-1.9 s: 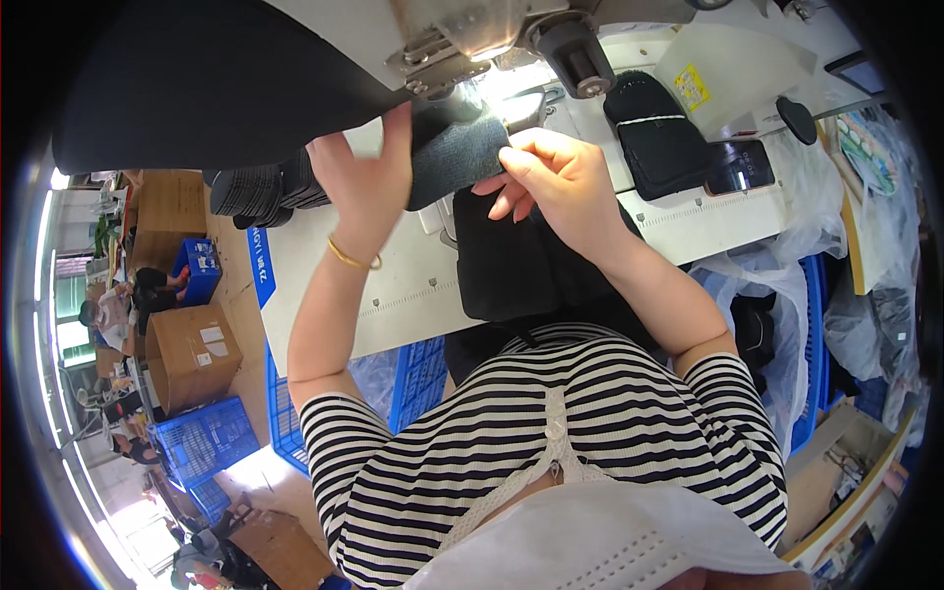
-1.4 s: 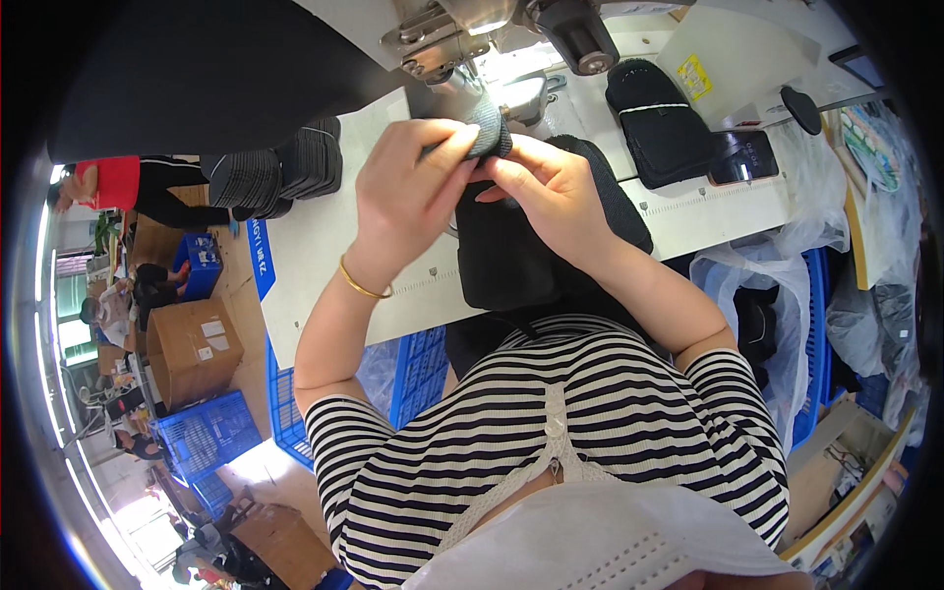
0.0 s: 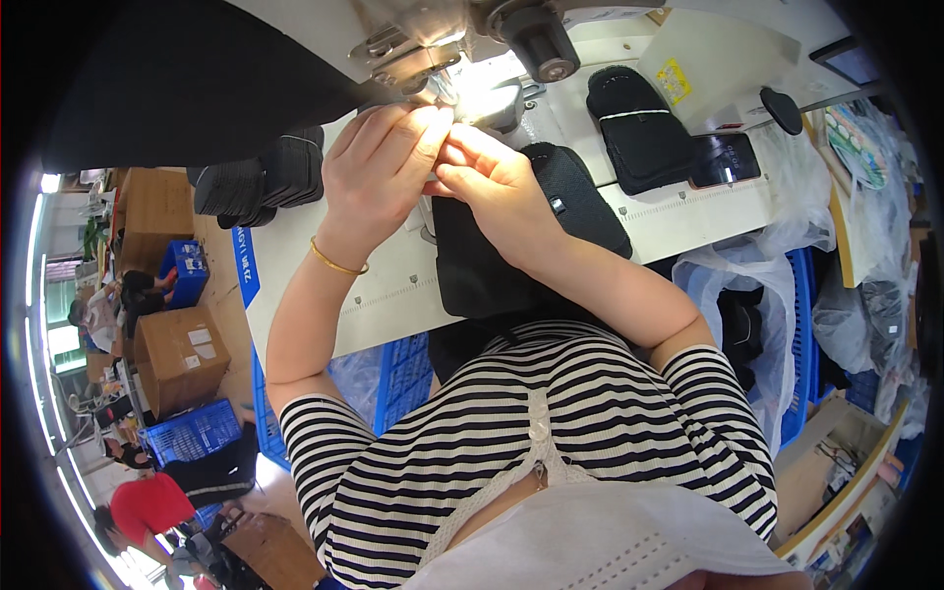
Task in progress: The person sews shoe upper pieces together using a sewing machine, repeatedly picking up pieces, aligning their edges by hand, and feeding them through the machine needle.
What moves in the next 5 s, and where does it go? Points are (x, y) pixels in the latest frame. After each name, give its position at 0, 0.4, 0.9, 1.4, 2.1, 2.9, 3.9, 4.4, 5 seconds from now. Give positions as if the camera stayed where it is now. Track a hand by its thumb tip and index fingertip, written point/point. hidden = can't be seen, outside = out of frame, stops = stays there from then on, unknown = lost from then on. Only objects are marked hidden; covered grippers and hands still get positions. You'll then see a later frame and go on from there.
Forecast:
black layered shoe tongue: (398, 106) (386, 107) (390, 106) (398, 120) (416, 136) (427, 157) (396, 136) (352, 120) (355, 128)
left hand: (427, 152)/(442, 116) (435, 151)/(446, 117) (426, 139)/(430, 113) (432, 165)/(449, 133) (448, 184)/(464, 151) (463, 216)/(484, 199) (441, 177)/(456, 147) (429, 145)/(440, 116) (436, 152)/(439, 116)
right hand: (438, 167)/(416, 127) (444, 171)/(420, 122) (446, 174)/(429, 129) (446, 171)/(427, 175) (482, 180)/(467, 188) (495, 198)/(490, 214) (483, 156)/(478, 177) (477, 148)/(469, 167) (474, 163)/(465, 180)

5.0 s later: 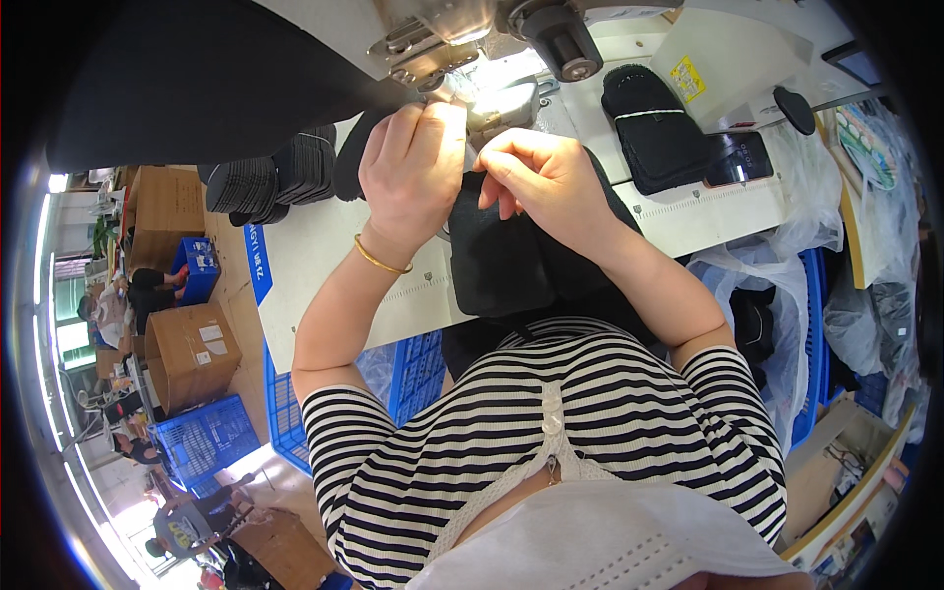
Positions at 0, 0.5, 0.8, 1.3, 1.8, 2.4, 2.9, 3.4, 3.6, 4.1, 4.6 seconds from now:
black layered shoe tongue: (369, 125) (428, 127) (421, 112) (422, 156) (435, 137) (425, 132) (413, 112) (435, 148) (417, 110) hidden hidden
black mesh tongue piece: (572, 265) (572, 265) (572, 265) (572, 265) (572, 265) (572, 265) (572, 265) (572, 265) (572, 265) (572, 265) (566, 210)
left hand: (451, 150)/(454, 113) (434, 152)/(423, 98) (395, 129)/(409, 91) (403, 165)/(452, 123) (439, 182)/(481, 139) (468, 182)/(477, 149) (457, 150)/(469, 124) (412, 109)/(414, 87) (386, 68)/(391, 54) (402, 82)/(394, 76) (492, 231)/(461, 187)
right hand: (490, 161)/(480, 178) (481, 158)/(472, 167) (476, 159)/(468, 167) (441, 161)/(438, 181) (476, 168)/(483, 187) (486, 164)/(484, 177) (483, 140)/(471, 153) (578, 214)/(603, 156) (581, 222)/(600, 167) (578, 218)/(597, 166) (598, 191)/(613, 178)

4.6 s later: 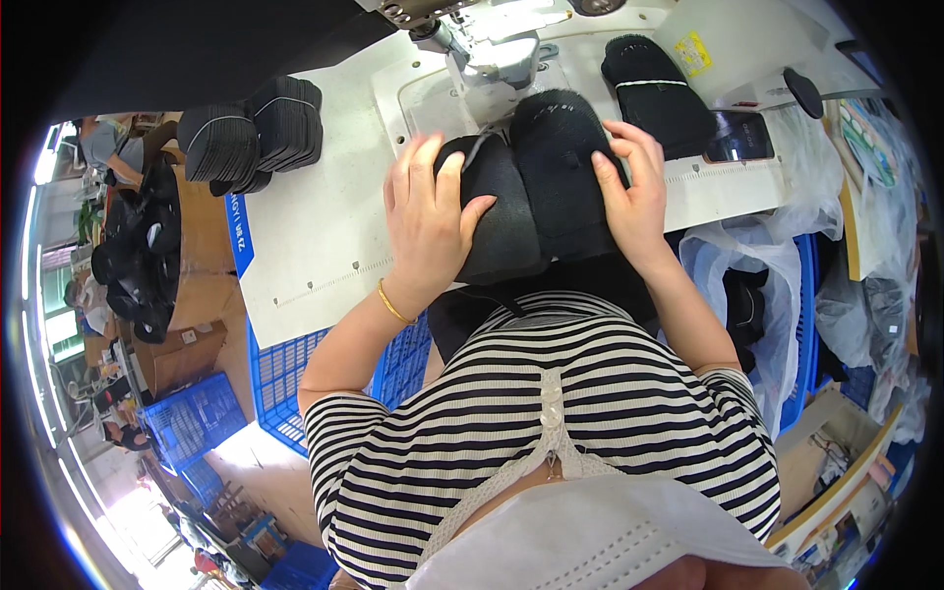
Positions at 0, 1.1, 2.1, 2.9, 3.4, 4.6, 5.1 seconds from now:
black tongue lining piece: (490, 206) (416, 149) (421, 89) (421, 91) (406, 79) (402, 57) (399, 44)
black mesh tongue piece: (563, 174) (460, 116) hidden hidden hidden hidden hidden
left hand: (483, 195)/(451, 148) (399, 141)/(385, 120) (411, 45)/(395, 41) (459, 131)/(406, 63) (440, 125)/(457, 95) (442, 121)/(455, 74) (447, 107)/(451, 74)
right hand: (595, 158)/(611, 146) (532, 181)/(528, 171) (503, 107)/(486, 116) (492, 115)/(483, 116) (485, 134)/(460, 113) (455, 114)/(425, 103) (448, 121)/(423, 79)

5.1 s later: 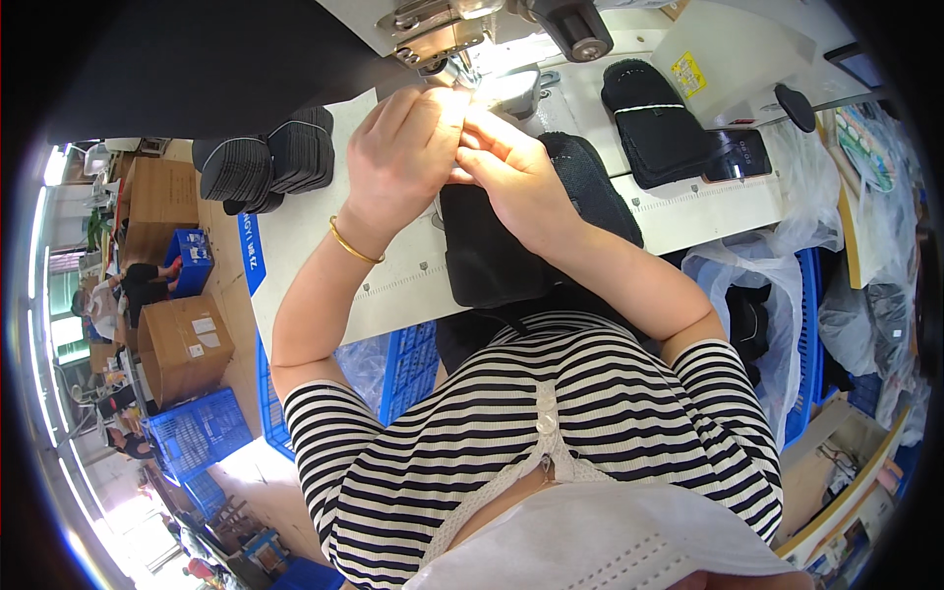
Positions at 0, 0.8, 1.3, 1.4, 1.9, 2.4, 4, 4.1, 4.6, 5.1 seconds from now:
black tongue lining piece: (413, 88) (431, 117) (433, 121) (433, 123) (430, 117) (397, 104) (430, 115) (429, 110) (414, 96) (397, 84)
left hand: (455, 136)/(459, 105) (430, 130)/(435, 96) (444, 181)/(419, 158) (431, 178)/(428, 180) (393, 115)/(436, 103) (370, 89)/(377, 75) (461, 162)/(481, 140) (455, 157)/(474, 132) (449, 143)/(465, 115) (449, 131)/(457, 96)
right hand: (456, 150)/(432, 109) (472, 163)/(453, 126) (472, 175)/(459, 138) (478, 171)/(465, 137) (486, 171)/(470, 143) (489, 165)/(468, 140) (504, 136)/(503, 166) (496, 132)/(494, 161) (492, 133)/(483, 154) (482, 153)/(477, 172)

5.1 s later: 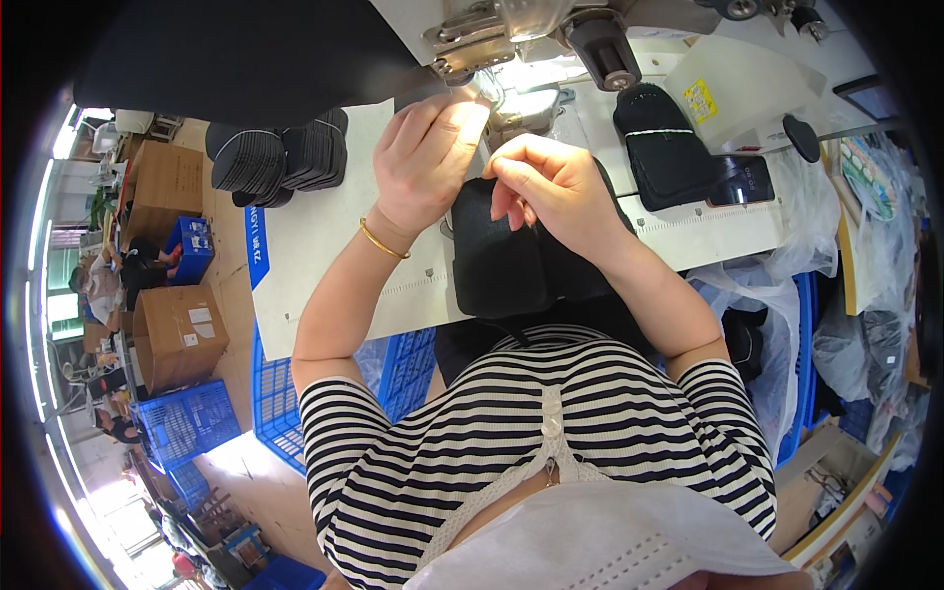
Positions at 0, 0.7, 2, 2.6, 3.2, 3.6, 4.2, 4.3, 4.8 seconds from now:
black tongue lining piece: (420, 91) (441, 96) (458, 149) (460, 155) (445, 141) (424, 125) (379, 122) (380, 120) (436, 114)
left hand: (467, 142)/(477, 108) (476, 132)/(479, 109) (479, 201)/(498, 168) (487, 212)/(509, 195) (481, 195)/(499, 169) (476, 171)/(494, 142) (469, 134)/(479, 110) (468, 134)/(479, 109) (474, 129)/(465, 102)
right hand: (498, 166)/(491, 184) (506, 171)/(498, 184) (527, 192)/(514, 202) (525, 197)/(527, 221) (521, 180)/(527, 204) (514, 146)/(514, 173) (513, 158)/(508, 177) (512, 160)/(508, 179) (510, 166)/(505, 182)

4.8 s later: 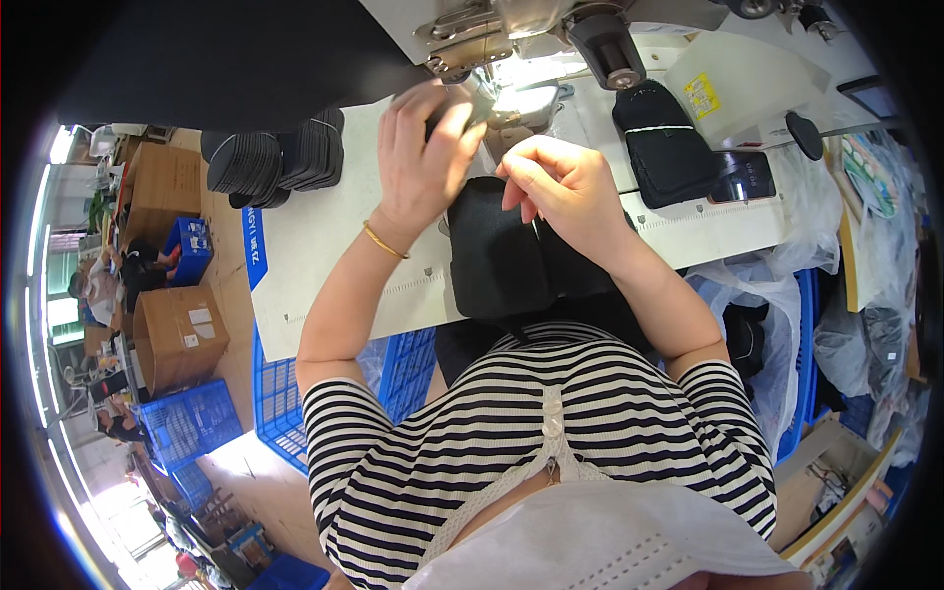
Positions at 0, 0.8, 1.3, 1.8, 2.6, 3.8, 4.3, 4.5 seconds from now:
black tongue lining piece: (435, 111) (443, 168) (449, 165) (454, 149) (438, 104) hidden hidden hidden
black tongue lining piece: (497, 254) (497, 254) (497, 254) (497, 254) (497, 254) (482, 245) (440, 219) (448, 202)
black mesh tongue piece: (575, 268) (575, 268) (575, 268) (575, 268) (575, 268) (549, 218) (538, 193) (483, 176)
left hand: (473, 126)/(464, 98) (439, 157)/(484, 113) (461, 160)/(503, 118) (482, 213)/(508, 171) (475, 151)/(487, 133) (488, 232)/(444, 184) (438, 186)/(430, 159) (439, 173)/(425, 148)
right hand: (511, 163)/(505, 179) (458, 161)/(449, 183) (479, 166)/(477, 190) (503, 194)/(495, 212) (498, 148)/(486, 168) (558, 222)/(581, 168) (579, 168)/(575, 148) (520, 193)/(509, 188)

